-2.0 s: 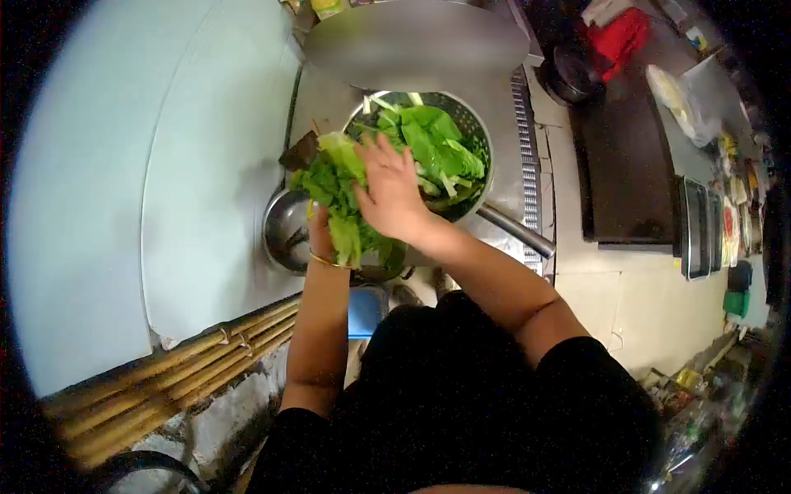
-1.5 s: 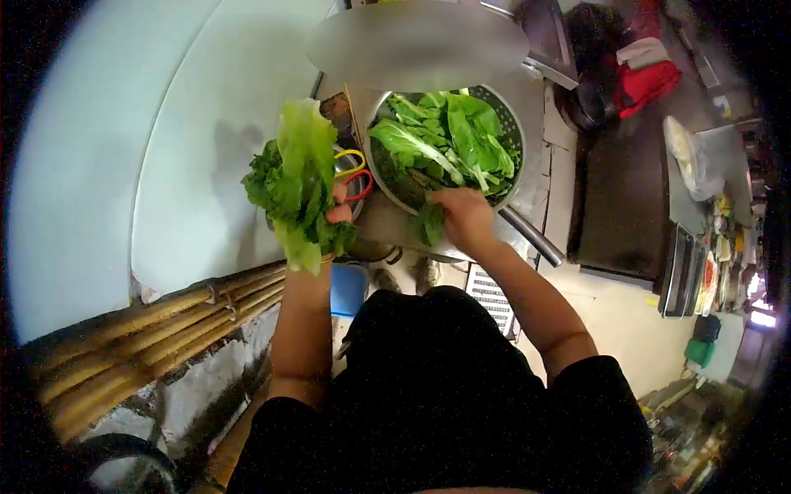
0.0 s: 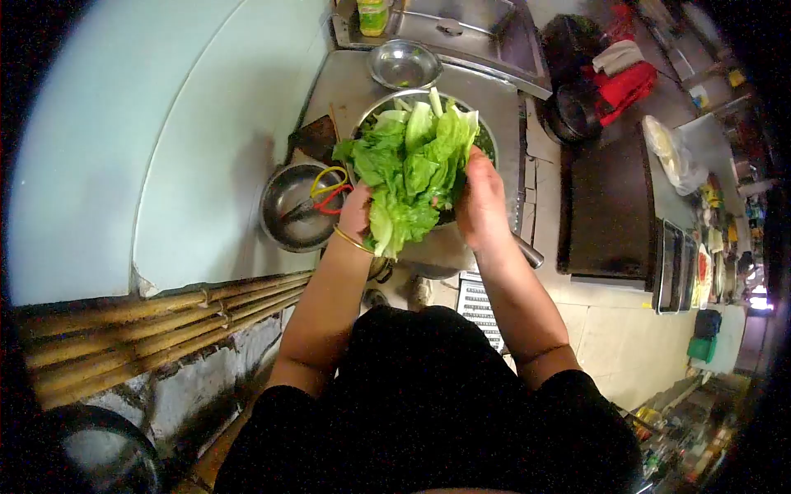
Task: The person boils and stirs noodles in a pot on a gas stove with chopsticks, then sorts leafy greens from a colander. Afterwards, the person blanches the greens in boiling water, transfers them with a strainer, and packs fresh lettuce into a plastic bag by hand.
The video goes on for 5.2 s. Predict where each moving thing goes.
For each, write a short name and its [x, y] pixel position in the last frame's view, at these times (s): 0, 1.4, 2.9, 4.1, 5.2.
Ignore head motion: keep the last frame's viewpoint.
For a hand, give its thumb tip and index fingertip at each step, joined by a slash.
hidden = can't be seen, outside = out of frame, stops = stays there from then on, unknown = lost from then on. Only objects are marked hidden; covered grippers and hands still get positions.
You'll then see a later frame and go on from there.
bunch of light green lettuce leaves: [393, 191] [414, 159] [346, 220] [378, 214] [359, 213]
bunch of dark leafy greens with white stems: [439, 136] [428, 127] [395, 149] [418, 153] [418, 153]
left hand: [375, 167]/[409, 156] [414, 160]/[401, 132] [333, 204]/[353, 192] [355, 197]/[388, 176] [343, 225]/[368, 216]
right hand: [470, 152]/[453, 144] [425, 178]/[449, 140] [426, 150]/[438, 125] [486, 134]/[485, 132] [368, 273]/[369, 255]

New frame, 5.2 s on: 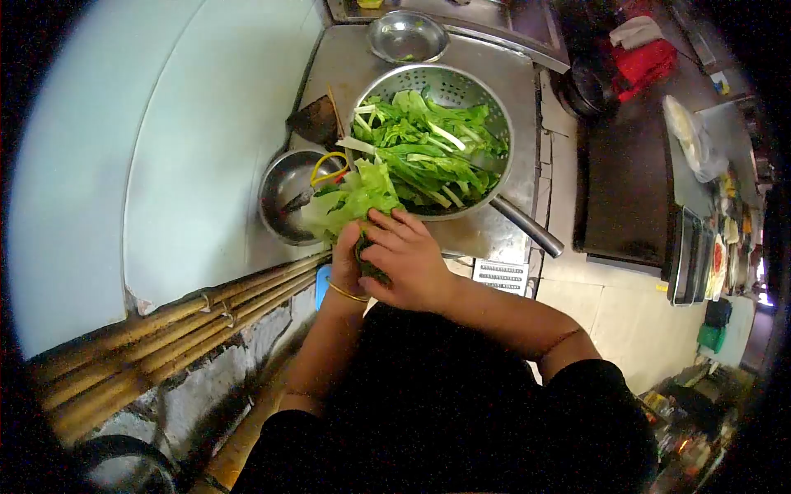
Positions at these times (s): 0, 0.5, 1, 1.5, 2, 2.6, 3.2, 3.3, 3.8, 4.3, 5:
bunch of light green lettuce leaves: [358, 210] [355, 234] [373, 224] [359, 237] [324, 268] [311, 290] [301, 297] [300, 300] [303, 303] [298, 299] [382, 202]
bunch of dark leafy greens with white stems: [423, 148] [413, 148] [414, 146] [417, 128] [465, 85] [451, 92] [480, 65] [472, 75] [418, 136] [415, 126] [425, 111]
left hand: [341, 223]/[370, 210] [330, 223]/[356, 204] [354, 216]/[376, 196] [338, 230]/[360, 210] [296, 266]/[325, 236] [282, 288]/[311, 259] [272, 295]/[304, 260] [270, 298]/[303, 262] [272, 297]/[307, 265] [267, 296]/[302, 264] [354, 180]/[391, 167]
right hand: [370, 277]/[371, 257] [445, 128]/[451, 97] [405, 171]/[417, 106] [432, 137]/[427, 109] [488, 77]/[469, 72] [462, 81]/[462, 71] [499, 39]/[482, 40] [483, 52]/[484, 49] [471, 114]/[479, 93] [403, 163]/[415, 153] [430, 177]/[430, 183]

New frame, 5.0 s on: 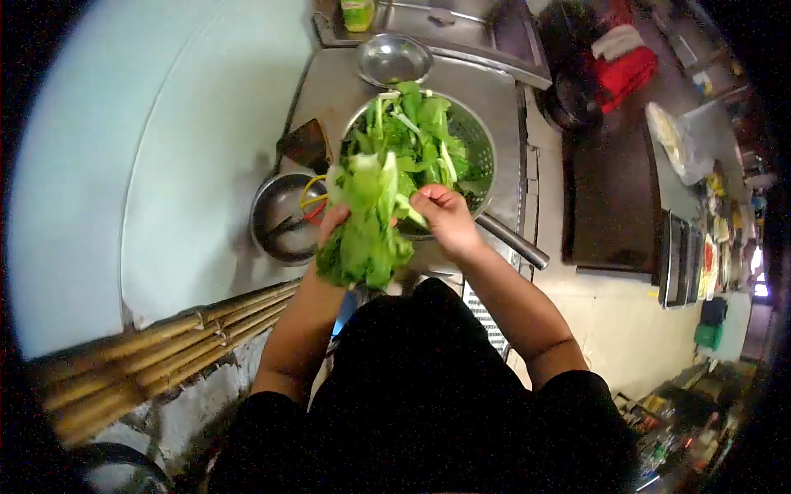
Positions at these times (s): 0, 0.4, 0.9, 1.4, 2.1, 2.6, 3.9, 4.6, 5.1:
bunch of light green lettuce leaves: [367, 222] [369, 230] [361, 258] [332, 224] [371, 187] [331, 208] [503, 268] [691, 340] [722, 336]
bunch of dark leafy greens with white stems: [414, 136] [414, 136] [414, 136] [414, 136] [414, 136] [403, 136] [670, 288] [665, 413] [687, 406]
single pale green stem piece: [412, 212] [395, 185] [401, 229] [369, 207] [414, 45] [388, 68] hidden hidden hidden
left hand: [340, 202]/[375, 189] [339, 224]/[368, 198] [334, 215]/[358, 205] [328, 181]/[357, 185] [359, 169]/[381, 167] [317, 190]/[339, 177] [493, 248]/[519, 228] [697, 328]/[698, 338] [725, 330]/[723, 338]
right hand: [413, 197]/[413, 204] [407, 160]/[409, 161] [401, 179]/[403, 188] [394, 199]/[382, 191] [440, 30]/[438, 32] [388, 165]/[427, 117] [692, 288]/[687, 267] [672, 420]/[674, 412] [689, 415]/[689, 409]

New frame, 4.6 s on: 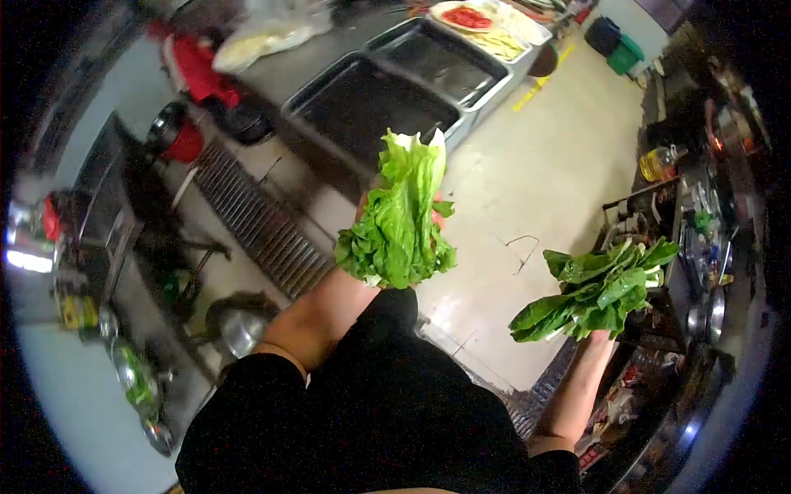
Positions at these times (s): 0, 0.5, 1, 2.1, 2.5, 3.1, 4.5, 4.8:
bunch of light green lettuce leaves: [399, 216] [588, 49] [571, 11] outside hidden hidden hidden hidden
bunch of dark leafy greens with white stems: [597, 289] [664, 171] [659, 74] [657, 31] [668, 48] [697, 84] [718, 134] [720, 134]
left hand: [380, 184]/[427, 177] [582, 37]/[597, 47] [563, 1]/[574, 9] outside outside [694, 85]/[696, 90] [714, 134]/[718, 137] [715, 136]/[720, 139]
right hand: [630, 280]/[621, 263] [681, 181]/[672, 173] [669, 78]/[663, 75] [662, 35]/[658, 33] [670, 51]/[668, 51] [696, 86]/[697, 89] [726, 145]/[727, 145] [721, 140]/[722, 141]

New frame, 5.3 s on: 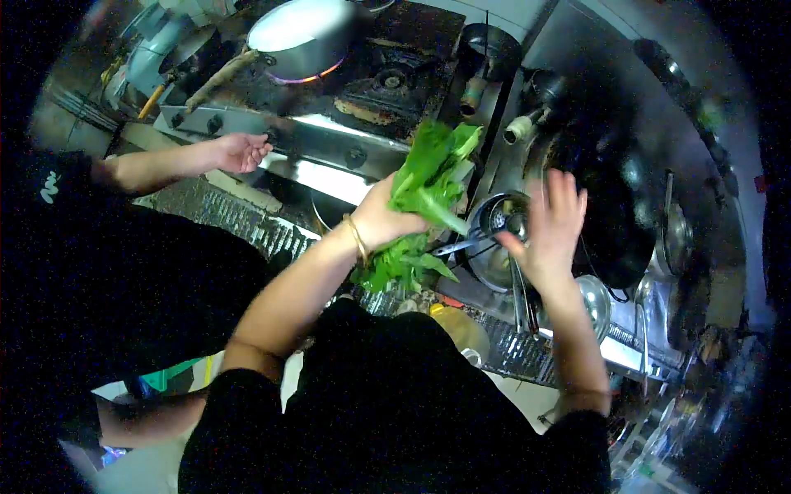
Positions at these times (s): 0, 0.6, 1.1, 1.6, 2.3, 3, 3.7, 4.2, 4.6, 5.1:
bunch of dark leafy greens with white stems: [417, 207] [370, 169] [373, 175] [369, 113] outside outside outside outside outside outside
left hand: [436, 227]/[437, 181] [366, 183]/[367, 143] [345, 98]/[357, 86] [354, 35]/[335, 16] outside outside outside outside outside outside
right hand: [511, 235]/[530, 183] [385, 176]/[391, 165] [398, 169]/[388, 159] [375, 129]/[355, 124] outside outside outside outside outside outside

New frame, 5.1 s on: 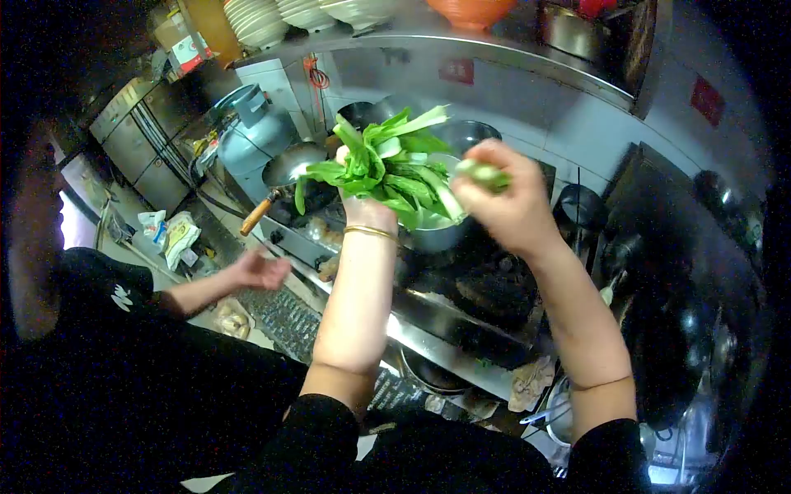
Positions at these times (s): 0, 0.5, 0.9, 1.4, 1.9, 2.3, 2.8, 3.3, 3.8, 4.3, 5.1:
bunch of dark leafy greens with white stems: [386, 164] [393, 170] [380, 161] [371, 157] [400, 188] [298, 149] stops
handful of pale stem ends: [484, 175] [457, 180] [460, 173] [497, 147] [633, 345] [583, 391] stops
dark chopsticks: hidden hidden hidden hidden hidden [552, 426] [564, 419] [590, 442] [604, 470] [578, 416] hidden
left hand: [348, 143]/[367, 132] [366, 147]/[388, 139] [364, 143]/[389, 134] [372, 121]/[396, 113] [448, 195]/[444, 164] [539, 173]/[552, 143] [442, 431]/[439, 414] [464, 374]/[451, 328] [380, 322]/[376, 315] [419, 314]/[420, 287] [352, 415]/[351, 411]
right hand: [461, 183]/[468, 173] [465, 187]/[469, 177] [455, 186]/[457, 170] [492, 141]/[490, 138] [632, 330]/[632, 327] [589, 403]/[603, 389] [561, 426]/[563, 415] [588, 427]/[590, 421] [608, 455]/[609, 447] [586, 425]/[589, 412] [565, 450]/[571, 436]

